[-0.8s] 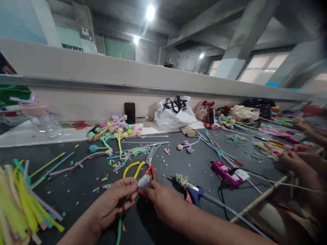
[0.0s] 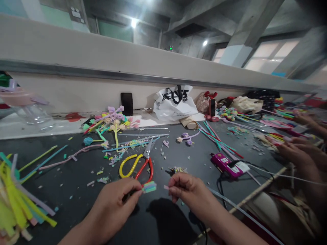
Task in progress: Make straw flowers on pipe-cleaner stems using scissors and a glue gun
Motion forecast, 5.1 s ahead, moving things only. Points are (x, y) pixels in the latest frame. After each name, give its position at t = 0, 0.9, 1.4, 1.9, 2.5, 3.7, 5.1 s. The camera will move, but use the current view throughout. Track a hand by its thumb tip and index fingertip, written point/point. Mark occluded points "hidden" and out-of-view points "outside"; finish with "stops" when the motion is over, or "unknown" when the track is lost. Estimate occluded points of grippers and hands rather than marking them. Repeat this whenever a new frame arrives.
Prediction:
green pipe-cleaner stem with straw flower head: (148, 188) (152, 196) (152, 197) (152, 197) (154, 194) (155, 203) (141, 171)
left hand: (141, 193)/(143, 196) (141, 208)/(146, 206) (141, 210)/(150, 208) (143, 208)/(150, 203) (144, 205)/(149, 201) (143, 215)/(152, 206) (133, 178)/(134, 183)
right hand: (169, 191)/(171, 191) (162, 192)/(160, 201) (162, 197)/(158, 205) (162, 196)/(157, 205) (165, 190)/(157, 193) (157, 206)/(160, 193) (162, 186)/(161, 178)

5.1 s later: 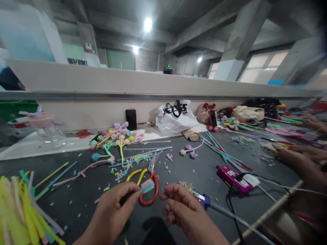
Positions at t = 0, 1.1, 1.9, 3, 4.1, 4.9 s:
green pipe-cleaner stem with straw flower head: (146, 186) (127, 191) (132, 208) (142, 216) (105, 168) (140, 180)
left hand: (139, 193)/(140, 199) (109, 207)/(122, 197) (129, 214)/(130, 217) (148, 209)/(144, 224) (105, 170)/(103, 177) (141, 177)/(142, 187)
right hand: (166, 202)/(166, 193) (125, 192)/(129, 187) (133, 216)/(132, 209) (149, 214)/(146, 210) (136, 158)/(137, 158) (154, 210)/(149, 216)

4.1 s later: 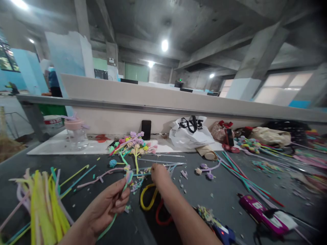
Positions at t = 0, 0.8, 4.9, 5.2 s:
green pipe-cleaner stem with straw flower head: (128, 178) (164, 199) (164, 223) (163, 216)
left hand: (128, 181)/(126, 188) (166, 195)/(165, 207) (165, 236)/(163, 235) (165, 227)/(163, 233)
right hand: (150, 171)/(151, 171) (172, 235)/(166, 241) unknown

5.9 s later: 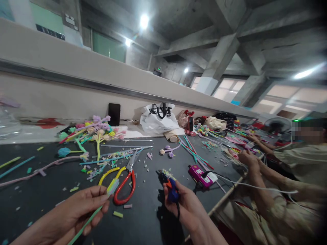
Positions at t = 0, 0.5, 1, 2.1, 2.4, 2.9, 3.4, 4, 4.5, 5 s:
green pipe-cleaner stem with straw flower head: (112, 188) (110, 189) (110, 187) (106, 201) (107, 204) (109, 207) (110, 211) (108, 212) stops
short yellow-green straw piece: (118, 214) (118, 214) (118, 214) (123, 209) (124, 204) (115, 208) (110, 213) (108, 211) stops
left hand: (111, 195)/(109, 195) (113, 195)/(109, 198) (110, 193)/(107, 199) (105, 210)/(101, 215) (104, 215)/(103, 216) (105, 218)/(107, 217) (104, 222)/(106, 221) (108, 215)/(104, 226) (109, 213)/(106, 224) (109, 212)/(105, 223)
right hand: (174, 180)/(169, 181) (177, 187)/(172, 191) (139, 212)/(129, 214) (129, 207)/(126, 209) (129, 203)/(128, 205) (125, 201)/(121, 206) (121, 204)/(119, 209) (119, 205)/(116, 212) (116, 208)/(111, 207) (116, 206)/(112, 200)

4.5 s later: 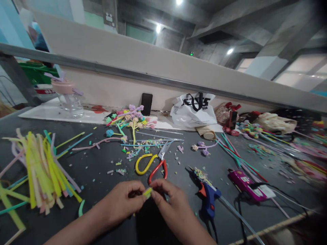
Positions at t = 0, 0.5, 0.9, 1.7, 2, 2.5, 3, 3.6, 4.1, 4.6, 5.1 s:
green pipe-cleaner stem with straw flower head: (147, 193) (147, 192) (143, 180) (140, 98) (145, 103) (156, 104) (159, 110) (158, 110) (158, 111) (155, 112) (157, 110)
short yellow-green straw piece: (148, 193) (147, 191) (144, 180) hidden hidden hidden hidden hidden hidden hidden hidden
left hand: (150, 195)/(146, 203) (150, 194)/(145, 202) (145, 190)/(146, 193) (136, 101)/(140, 109) (137, 104)/(141, 108) (144, 110)/(150, 109) (148, 113)/(153, 113) (149, 115)/(152, 116) (153, 116)/(155, 111) (150, 115)/(155, 116) (155, 116)/(159, 111)
right hand: (155, 193)/(150, 190) (155, 190)/(151, 184) (158, 188)/(154, 180) (171, 87)/(170, 86) (164, 92)/(158, 91) (170, 93)/(163, 96) (173, 95)/(168, 99) (161, 112)/(160, 108) (160, 112)/(161, 108) (158, 112)/(158, 109) (163, 106)/(163, 105)

